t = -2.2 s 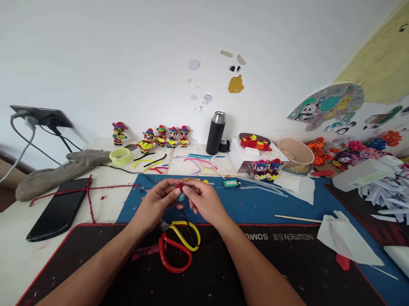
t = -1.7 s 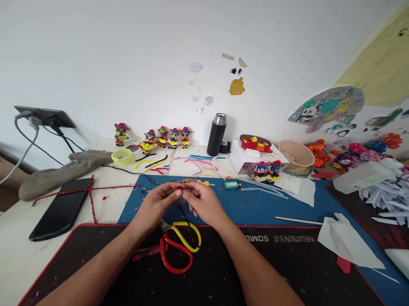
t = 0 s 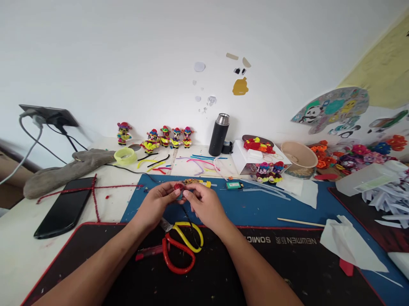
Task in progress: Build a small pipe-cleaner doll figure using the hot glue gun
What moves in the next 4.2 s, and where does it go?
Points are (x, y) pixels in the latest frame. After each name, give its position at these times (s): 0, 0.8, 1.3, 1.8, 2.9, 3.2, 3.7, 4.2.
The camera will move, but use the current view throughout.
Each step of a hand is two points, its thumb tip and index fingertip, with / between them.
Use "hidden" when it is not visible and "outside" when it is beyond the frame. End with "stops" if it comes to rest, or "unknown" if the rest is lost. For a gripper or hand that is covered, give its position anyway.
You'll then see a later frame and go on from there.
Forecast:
left hand: (185, 189)/(185, 188) (189, 196)/(190, 178) (188, 194)/(187, 188) (187, 192)/(181, 191) (190, 194)/(187, 177) (191, 196)/(189, 179) (192, 194)/(193, 183) (193, 201)/(192, 181)

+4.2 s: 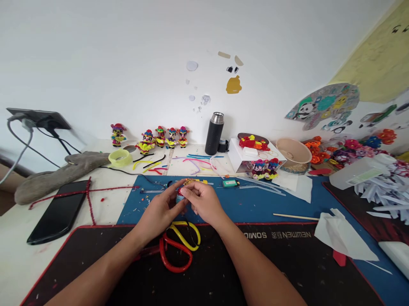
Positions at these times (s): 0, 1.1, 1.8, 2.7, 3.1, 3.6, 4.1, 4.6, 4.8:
left hand: (189, 200)/(188, 180) (188, 195)/(192, 184) (189, 198)/(190, 184) (187, 197)/(191, 183) (187, 194)/(192, 185) (188, 197)/(193, 186) (181, 193)/(188, 186) (180, 192)/(184, 194) (180, 192)/(184, 193)

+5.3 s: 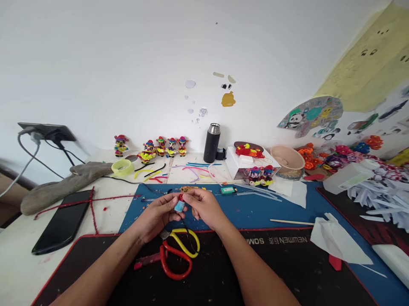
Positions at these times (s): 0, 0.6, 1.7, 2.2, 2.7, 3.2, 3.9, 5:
small red and light-blue pipe-cleaner doll piece: (180, 203) (181, 202) (178, 196) (178, 198) (184, 190) (185, 189) (176, 197) (177, 198)
left hand: (182, 199)/(186, 198) (183, 201)/(186, 194) (180, 194)/(178, 191) (177, 196)/(178, 195) (159, 182)/(157, 184) (158, 182)/(153, 198) (174, 196)/(179, 188) (178, 200)/(177, 192)

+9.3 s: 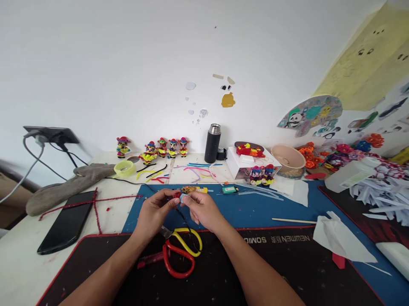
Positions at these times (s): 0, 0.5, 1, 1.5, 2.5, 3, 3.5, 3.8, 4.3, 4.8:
left hand: (182, 198)/(179, 195) (180, 194)/(177, 187) (180, 196)/(176, 195) (180, 195)/(176, 190) (180, 194)/(178, 186) (180, 196)/(175, 195) (182, 195)/(177, 193) (182, 194)/(180, 192) (172, 187)/(174, 191) (181, 195)/(181, 202)
right hand: (181, 195)/(183, 206) (181, 193)/(183, 204) (180, 194)/(183, 205) (181, 193)/(181, 204) (181, 193)/(183, 205) (180, 194)/(183, 205) (180, 193)/(182, 205) (178, 197)/(185, 206) (174, 206)/(177, 197) (173, 213)/(174, 194)

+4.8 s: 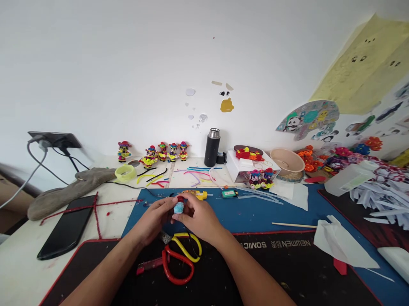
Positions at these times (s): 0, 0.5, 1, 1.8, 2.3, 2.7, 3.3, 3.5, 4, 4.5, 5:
left hand: (181, 199)/(181, 206) (182, 200)/(182, 207) (182, 207)/(183, 214) (183, 206)/(184, 215) (181, 203)/(179, 214) (186, 208)/(185, 217) (187, 211)/(185, 220) (187, 212)/(183, 219) stops
right hand: (173, 218)/(174, 199) (173, 218)/(172, 199) (176, 218)/(171, 200) (175, 219)/(174, 199) (175, 215)/(177, 196) (184, 197)/(183, 202) (183, 198)/(186, 204) (182, 198)/(185, 204) (181, 199)/(185, 204) (184, 196)/(181, 200) (181, 200)/(184, 205)

